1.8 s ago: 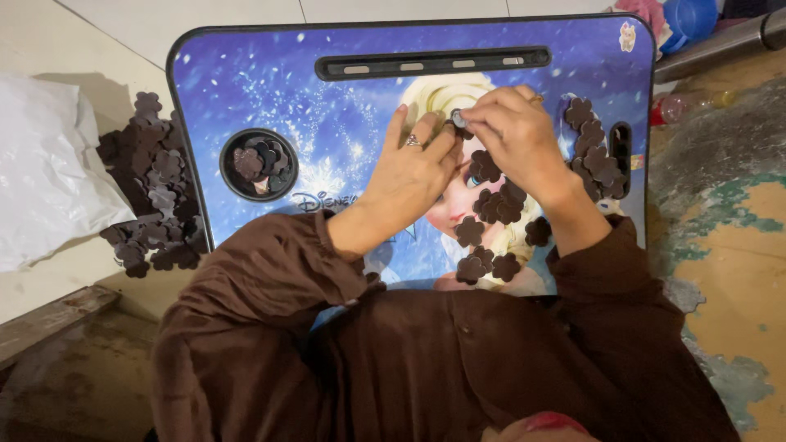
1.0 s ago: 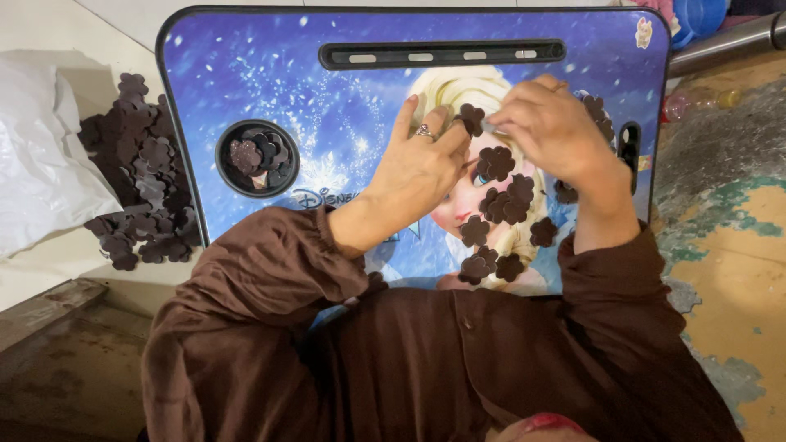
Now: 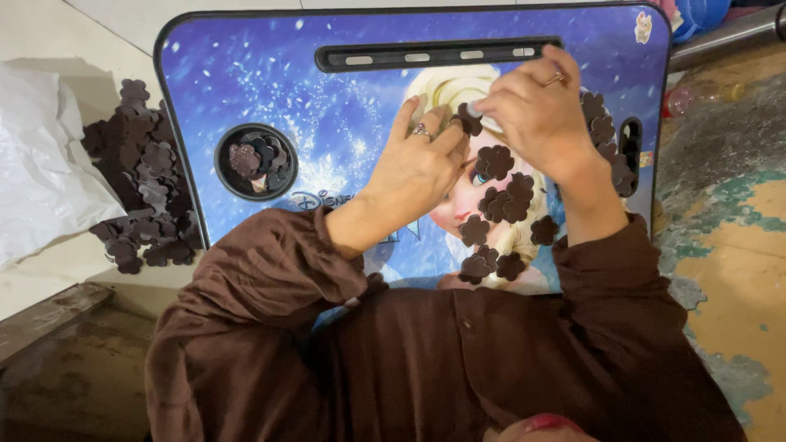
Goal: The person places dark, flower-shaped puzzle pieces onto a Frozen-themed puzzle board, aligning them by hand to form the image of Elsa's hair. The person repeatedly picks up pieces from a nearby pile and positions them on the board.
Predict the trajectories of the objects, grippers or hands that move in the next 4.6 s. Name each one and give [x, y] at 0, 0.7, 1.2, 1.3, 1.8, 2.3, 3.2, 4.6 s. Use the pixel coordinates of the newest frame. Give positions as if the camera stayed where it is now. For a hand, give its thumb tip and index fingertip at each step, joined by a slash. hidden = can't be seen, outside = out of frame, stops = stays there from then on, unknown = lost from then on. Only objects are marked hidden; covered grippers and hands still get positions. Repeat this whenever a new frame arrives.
small grey wiping pad: [474, 108] [488, 88] [560, 107] [555, 119] [480, 115] [484, 120] [478, 126] [546, 132]
dark brown flower-shaped piece: [468, 119] [468, 121] [474, 122] [475, 121] [477, 117] [477, 117] [479, 116] [500, 135]
left hand: [459, 163]/[456, 145] [462, 164]/[458, 147] [463, 168]/[472, 137] [467, 172]/[476, 138] [471, 176]/[478, 130] [467, 175]/[474, 136] [464, 172]/[469, 132] [488, 128]/[473, 132]
right hand: [487, 105]/[486, 114] [491, 98]/[485, 106] [565, 108]/[572, 105] [560, 124]/[565, 121] [485, 124]/[491, 117] [490, 131]/[494, 125] [487, 137]/[488, 132] [550, 134]/[553, 129]

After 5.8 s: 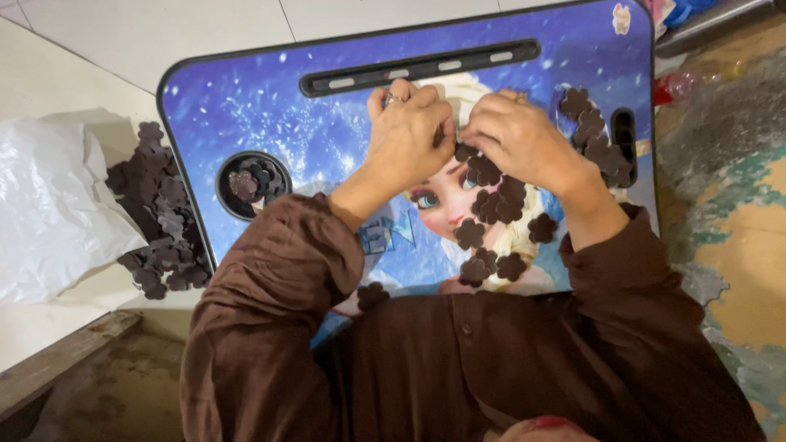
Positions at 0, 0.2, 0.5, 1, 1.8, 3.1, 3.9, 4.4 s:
small grey wiping pad: [459, 135] [482, 111] [519, 113] [506, 96] [458, 132] [456, 148] [457, 139] [478, 118]
dark brown flower-shaped piece: [464, 149] [464, 144] [467, 147] [462, 136] [456, 140] [453, 137] [452, 141] [452, 145]
left hand: [447, 134]/[442, 135] [448, 137]/[448, 134] [456, 150]/[474, 140] [462, 137]/[459, 118] [447, 122]/[442, 121] [445, 127]/[442, 126] [449, 127]/[447, 129] [451, 133]/[456, 131]
right hand: [466, 133]/[471, 130] [486, 113]/[489, 111] [527, 110]/[530, 107] [508, 97]/[514, 93] [466, 136]/[472, 127] [464, 158]/[465, 152] [464, 144]/[468, 138] [486, 127]/[486, 120]

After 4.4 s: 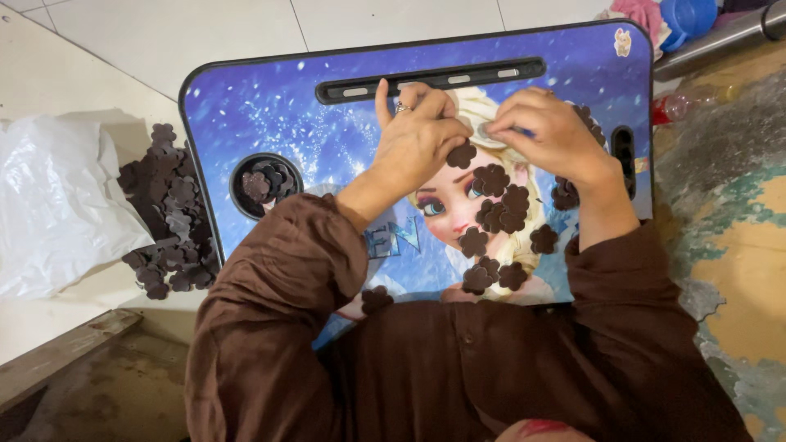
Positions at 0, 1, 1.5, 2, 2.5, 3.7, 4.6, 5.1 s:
small grey wiping pad: [485, 129] [455, 137] [444, 149] [443, 139] [441, 134] [476, 136] [506, 108] [501, 107]
left hand: [460, 142]/[464, 140] [438, 191]/[453, 156] [441, 193]/[451, 160] [443, 191]/[451, 167] [443, 192]/[453, 160] [441, 189]/[450, 162] [454, 158]/[447, 158] [452, 139]/[444, 134]
right hand: [493, 137]/[494, 131] [461, 148]/[462, 143] [454, 155]/[454, 148] [452, 147]/[451, 142] [451, 140]/[453, 134] [478, 151]/[475, 148] [514, 112]/[518, 104] [506, 115]/[511, 108]

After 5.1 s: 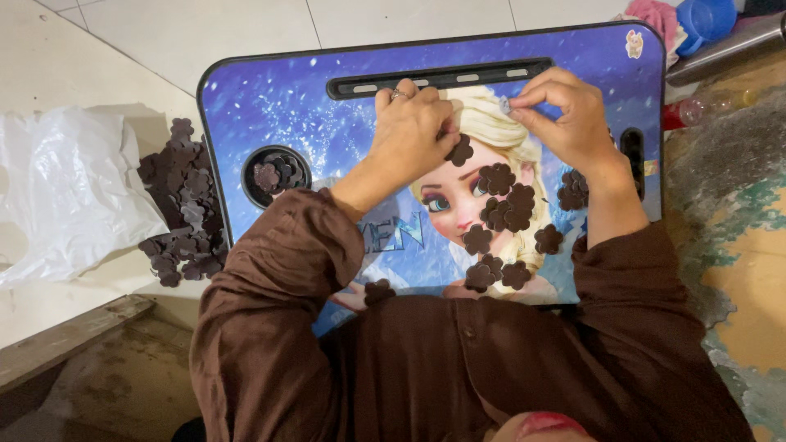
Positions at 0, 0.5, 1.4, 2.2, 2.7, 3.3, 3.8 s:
small grey wiping pad: [505, 106] [455, 157] [447, 156] [455, 152] [467, 169] [456, 173] [474, 141]
left hand: [455, 136]/[448, 131] [453, 136]/[443, 130] [449, 139]/[442, 134] [451, 141]/[440, 136] [449, 138]/[445, 134] [436, 148]/[446, 133] [438, 144]/[443, 136]
right hand: [510, 113]/[514, 106] [463, 168]/[464, 161] [460, 166]/[456, 164] [464, 158]/[465, 159] [477, 171]/[477, 165] [460, 166]/[461, 167] [480, 148]/[481, 144]

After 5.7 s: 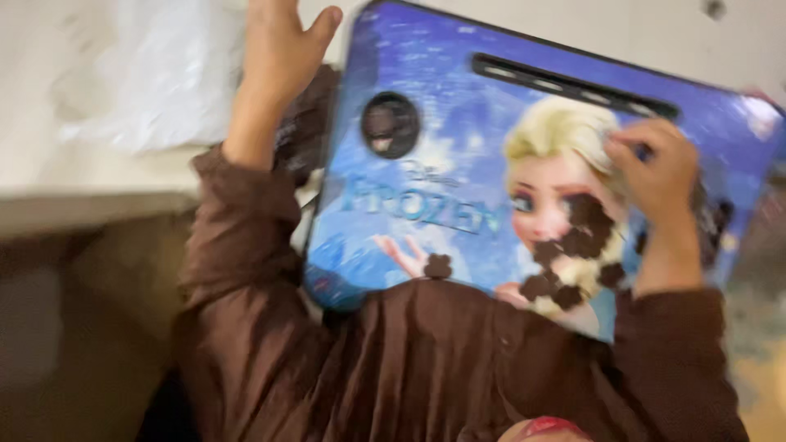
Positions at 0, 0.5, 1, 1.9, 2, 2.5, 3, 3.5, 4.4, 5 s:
small grey wiping pad: [608, 138] outside [753, 140] [600, 125] [601, 123] [640, 114] [611, 143] [589, 164] [594, 150] [599, 129]
dark brown flower-shaped piece: hidden hidden [619, 146] [616, 113] [615, 112] [619, 114] [617, 115] [617, 122] [618, 126] [608, 134]
right hand: [612, 138]/[620, 137] outside [752, 131]/[762, 126] [607, 139]/[613, 128] [602, 137]/[608, 132] [632, 117]/[641, 121] [612, 149]/[620, 143] [591, 169]/[600, 168] [607, 154]/[613, 156] [608, 132]/[613, 130]

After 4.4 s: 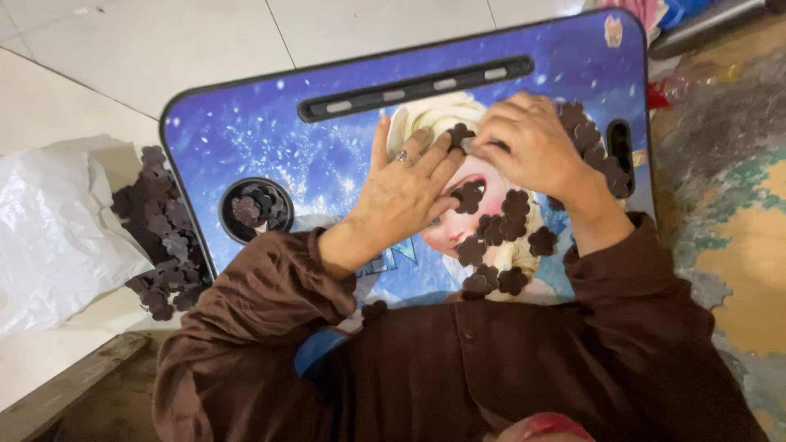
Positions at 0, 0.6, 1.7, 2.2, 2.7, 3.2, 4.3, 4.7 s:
small grey wiping pad: [468, 145] [457, 131] [456, 132] [464, 125] [446, 138] [513, 94] [476, 144] [466, 156]
dark brown flower-shaped piece: [461, 138] [458, 143] [455, 141] [457, 147] [452, 149] [460, 144] [464, 161] [459, 162]
left hand: [454, 204]/[459, 150] [462, 217]/[459, 150] [459, 215]/[458, 151] [457, 219]/[455, 153] [461, 222]/[454, 153] [466, 215]/[461, 152] [455, 147]/[446, 142] [451, 147]/[448, 143]
right hand: [481, 144]/[487, 143] [467, 131]/[470, 127] [464, 136]/[471, 135] [467, 131]/[472, 129] [461, 134]/[464, 132] [518, 100]/[525, 105] [483, 144]/[490, 140] [470, 160]/[475, 156]

